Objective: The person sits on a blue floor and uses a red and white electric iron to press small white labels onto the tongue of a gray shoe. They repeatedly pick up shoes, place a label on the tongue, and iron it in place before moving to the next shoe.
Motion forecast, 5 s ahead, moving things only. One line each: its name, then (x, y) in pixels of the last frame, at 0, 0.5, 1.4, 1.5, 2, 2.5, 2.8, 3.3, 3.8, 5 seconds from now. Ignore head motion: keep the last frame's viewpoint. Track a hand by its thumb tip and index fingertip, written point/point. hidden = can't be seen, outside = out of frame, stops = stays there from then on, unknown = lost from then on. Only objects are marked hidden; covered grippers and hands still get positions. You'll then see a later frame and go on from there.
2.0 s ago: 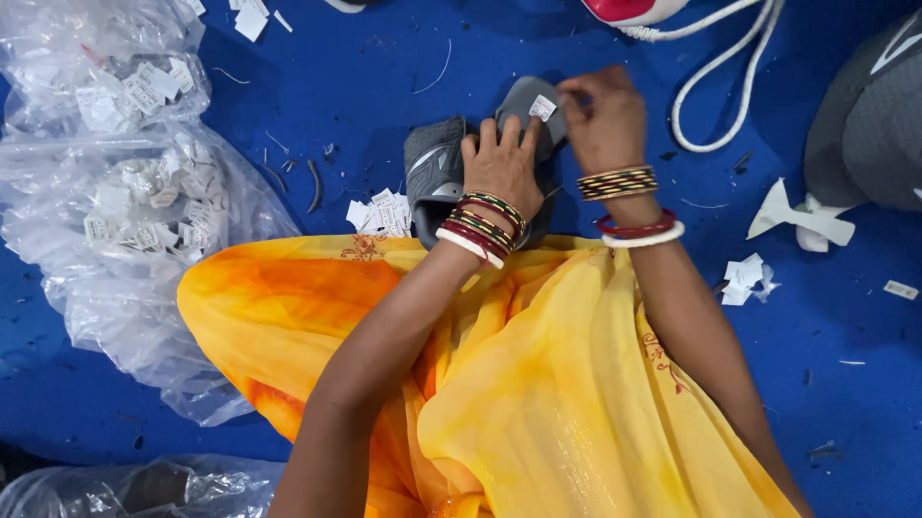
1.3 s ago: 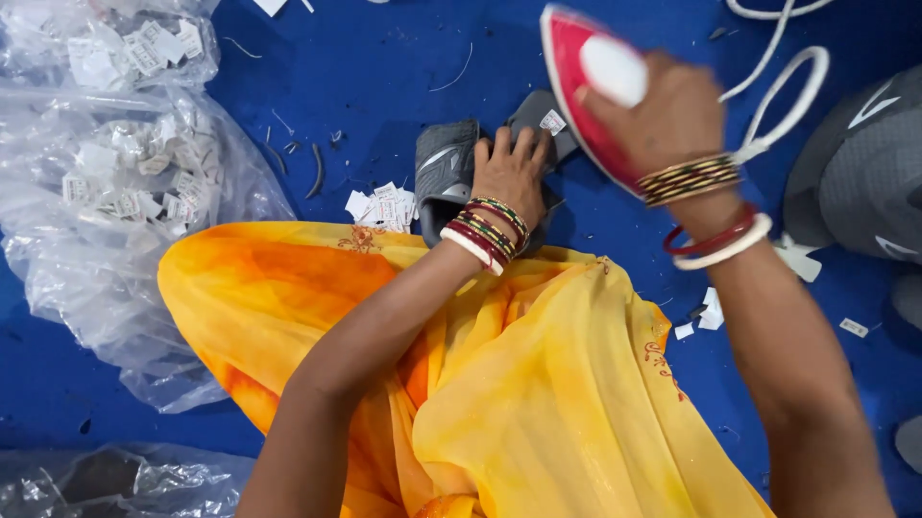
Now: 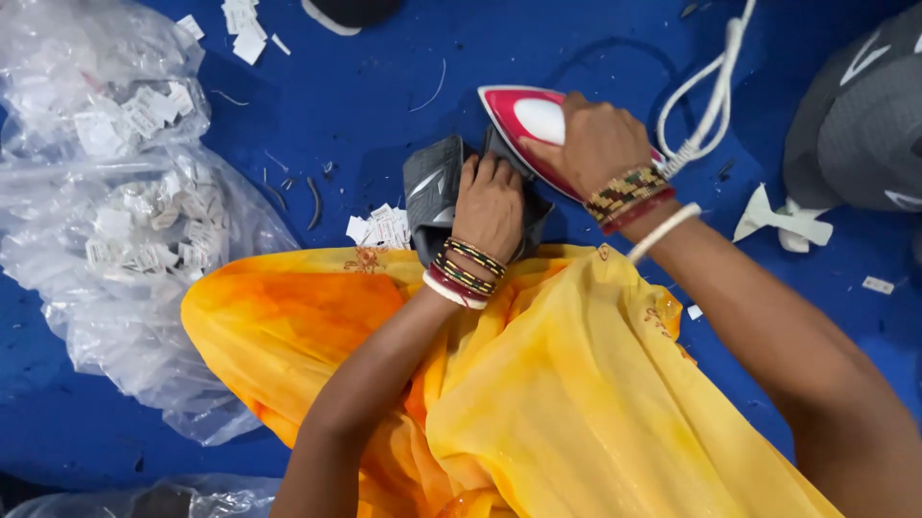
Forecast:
red and white electric iron: (555, 134) (582, 90) outside stops
gray shoe upper: (461, 194) (470, 190) outside hidden hidden hidden hidden hidden hidden hidden
gray shoe upper: (872, 122) (872, 122) (872, 122) (872, 122) (911, 105) (620, 262) (489, 195) (496, 215) (512, 194) (479, 216)
left hand: (515, 196)/(512, 178) (525, 197)/(513, 168) (561, 154)/(604, 40) (529, 147)/(559, 66) (553, 204)/(589, 173) (567, 187)/(556, 136) (424, 160)/(439, 166) (498, 239)/(508, 188) (516, 215)/(521, 178) (517, 219)/(518, 178)

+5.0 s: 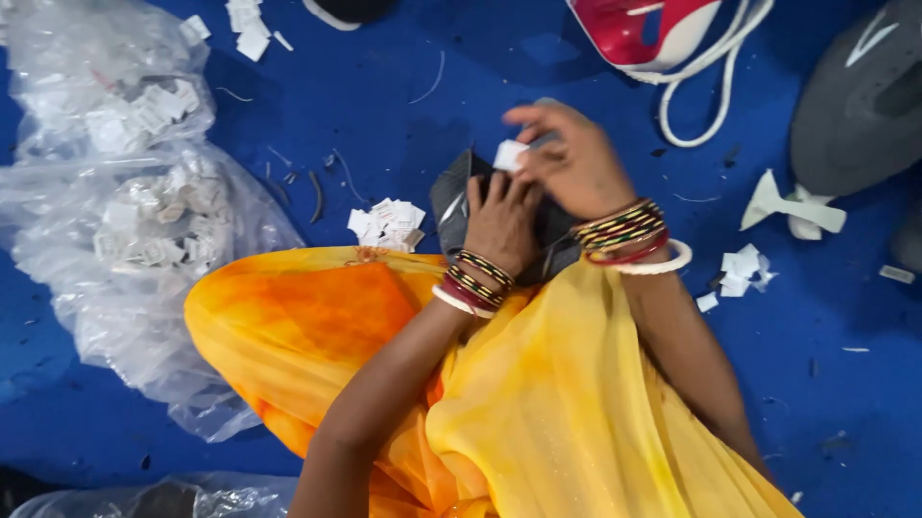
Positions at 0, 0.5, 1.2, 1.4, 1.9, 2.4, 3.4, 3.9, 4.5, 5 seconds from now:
red and white electric iron: (644, 29) (644, 29) (644, 29) (653, 35) (617, 102) (596, 121) outside (651, 18) stops
gray shoe upper: (497, 216) (517, 204) (514, 202) (515, 207) (514, 211) (519, 207) (523, 207) (544, 207) hidden hidden
gray shoe upper: (910, 237) (910, 237) (910, 237) (910, 237) (910, 237) (910, 237) (910, 237) (910, 237) (910, 237) outside
small white label: (510, 155) (573, 125) (570, 125) (570, 129) (566, 129) (570, 127) (578, 124) (606, 141) hidden hidden
left hand: (538, 221)/(539, 180) (543, 194)/(559, 132) (543, 193)/(557, 130) (544, 196)/(559, 133) (549, 197)/(557, 140) (563, 210)/(554, 182) (562, 219)/(549, 185) (550, 180)/(566, 157) (560, 145)/(614, 39) (637, 219)/(701, 171)
right hand: (526, 161)/(511, 123) (580, 133)/(584, 93) (653, 68)/(717, 43) (674, 17)/outside (566, 107)/(633, 71) (553, 116)/(608, 101) outside (673, 55)/(724, 30) outside outside

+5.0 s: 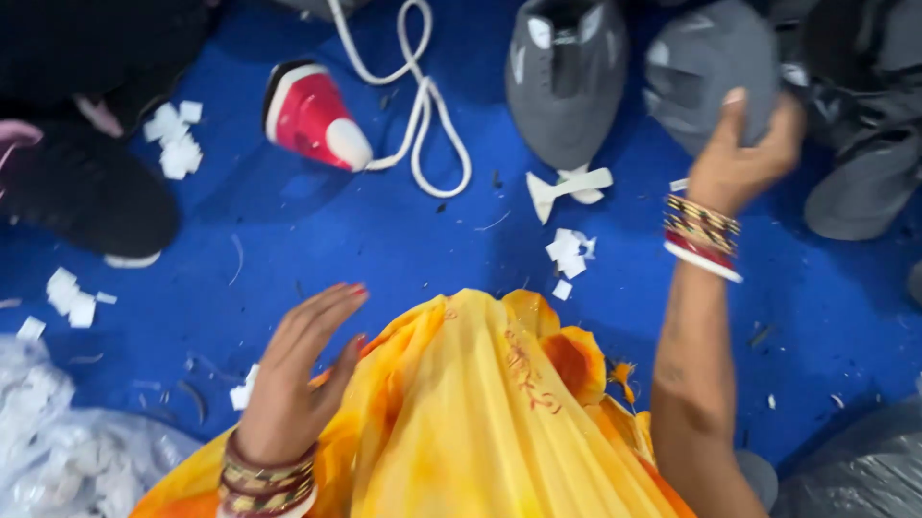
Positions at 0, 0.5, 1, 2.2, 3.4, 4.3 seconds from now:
gray shoe upper: (713, 75) (329, 337) (333, 399) (361, 333) (356, 335) (363, 330)
small white label: hidden hidden hidden (461, 289) (359, 273) (357, 269)
left hand: (360, 346)/(361, 301) (297, 416)/(318, 383) (293, 418)/(239, 378) (399, 340)/(357, 298) (399, 336)/(354, 301) (405, 320)/(347, 277)
right hand: (728, 110)/(765, 101) (361, 420)/(314, 400) (382, 367)/(334, 354) (476, 282)/(473, 276) (361, 271)/(363, 264) (358, 241)/(381, 209)

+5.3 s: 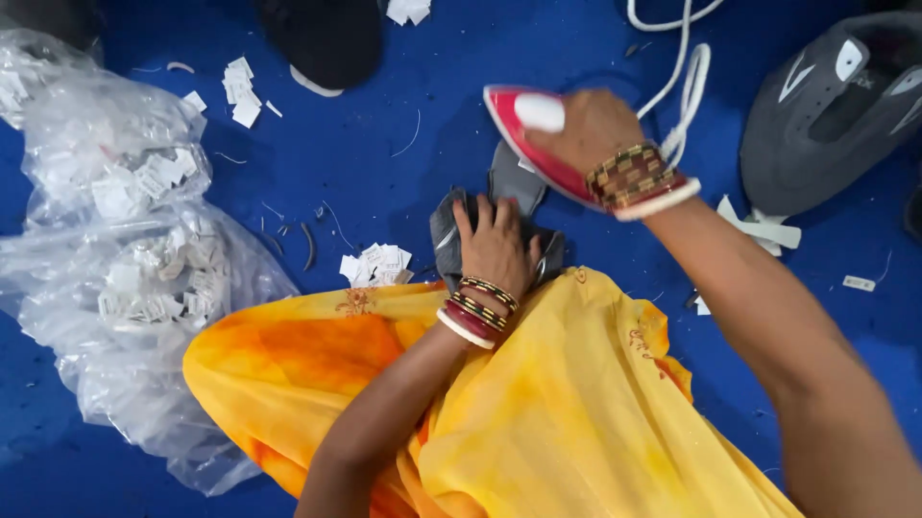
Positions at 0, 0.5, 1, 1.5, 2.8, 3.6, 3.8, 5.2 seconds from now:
red and white electric iron: (555, 141) (529, 127) (512, 104) outside (568, 104) stops
gray shoe upper: hidden hidden hidden outside outside hidden hidden (444, 260)
small white label: (526, 165) (529, 159) (532, 152) (535, 145) hidden hidden hidden hidden
left hand: (536, 236)/(506, 197) (538, 232)/(507, 204) (539, 229)/(504, 203) (489, 223)/(499, 194) (336, 157)/(349, 140) (341, 185)/(353, 162) (387, 227)/(409, 192) (432, 325)/(437, 290)
right hand: (526, 129)/(571, 116) (505, 134)/(556, 120) (486, 100)/(529, 84) (584, 59)/(600, 38) outside (863, 487)/(883, 495) (898, 442)/outside (559, 323)/(527, 281)

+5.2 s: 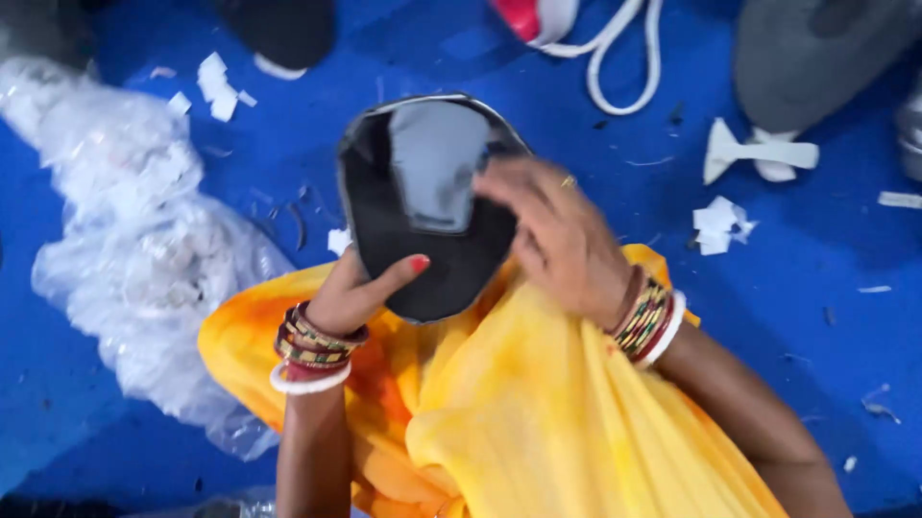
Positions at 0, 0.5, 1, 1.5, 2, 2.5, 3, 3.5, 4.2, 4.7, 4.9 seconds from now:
gray shoe upper: (432, 201) (451, 238) (460, 191) (459, 194) (457, 193) (459, 195) (463, 200) (462, 201) (472, 207) stops
small white label: hidden hidden hidden hidden (783, 222) (605, 150) (477, 132) (466, 128) (472, 133) stops
left hand: (411, 258)/(418, 227) (441, 264)/(426, 213) (489, 193)/(501, 153) (495, 192)/(479, 156) (492, 191)/(476, 155) (485, 195)/(463, 160) (491, 205)/(461, 152) (491, 204)/(455, 132) (494, 207)/(463, 136) stops
right hand: (523, 238)/(476, 197) (506, 227)/(457, 181) (734, 198)/(735, 182) (741, 216)/(757, 200) (780, 226)/(793, 217) (618, 153)/(618, 145) (479, 130)/(483, 127) (468, 116)/(484, 104) (503, 124)/(514, 113) (590, 109)/(604, 106) (527, 53)/(558, 7)

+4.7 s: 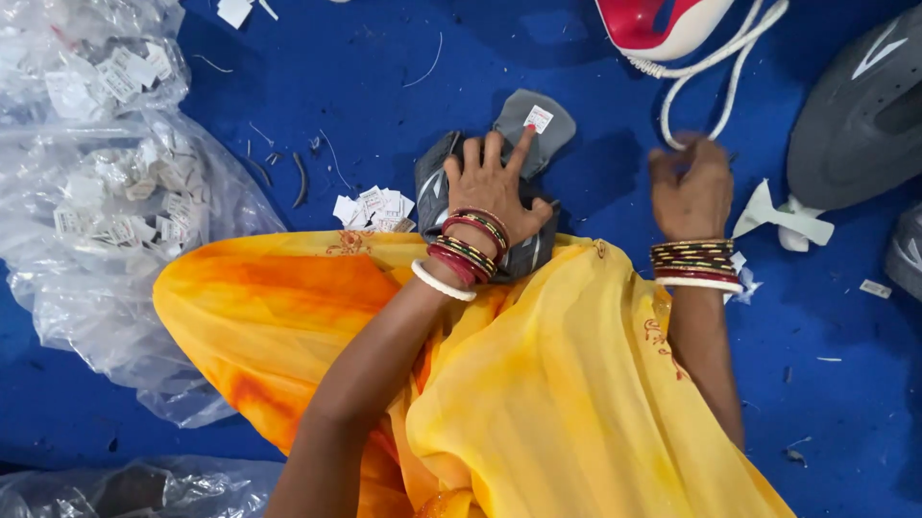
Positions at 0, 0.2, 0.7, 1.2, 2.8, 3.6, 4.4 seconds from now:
red and white electric iron: (663, 24) (663, 24) (592, 108) (560, 79) outside stops
gray shoe upper: (486, 187) (486, 194) (480, 199) (484, 196) (474, 208) hidden hidden
gray shoe upper: (906, 252) (906, 252) (906, 252) (906, 252) (906, 252) (906, 252) (462, 137)
small white label: (537, 119) (540, 124) (531, 125) (529, 118) (544, 156) hidden hidden
left hand: (540, 206)/(526, 120) (541, 209)/(528, 126) (538, 209)/(525, 125) (533, 202)/(514, 161) (463, 174)/(441, 104) (389, 114)/(380, 70) (467, 188)/(489, 184)
right hand: (661, 136)/(673, 136) (644, 60)/(698, 24) (542, 111)/(600, 88) (520, 77)/(577, 51) (633, 7)/outside outside (547, 296)/(539, 252)

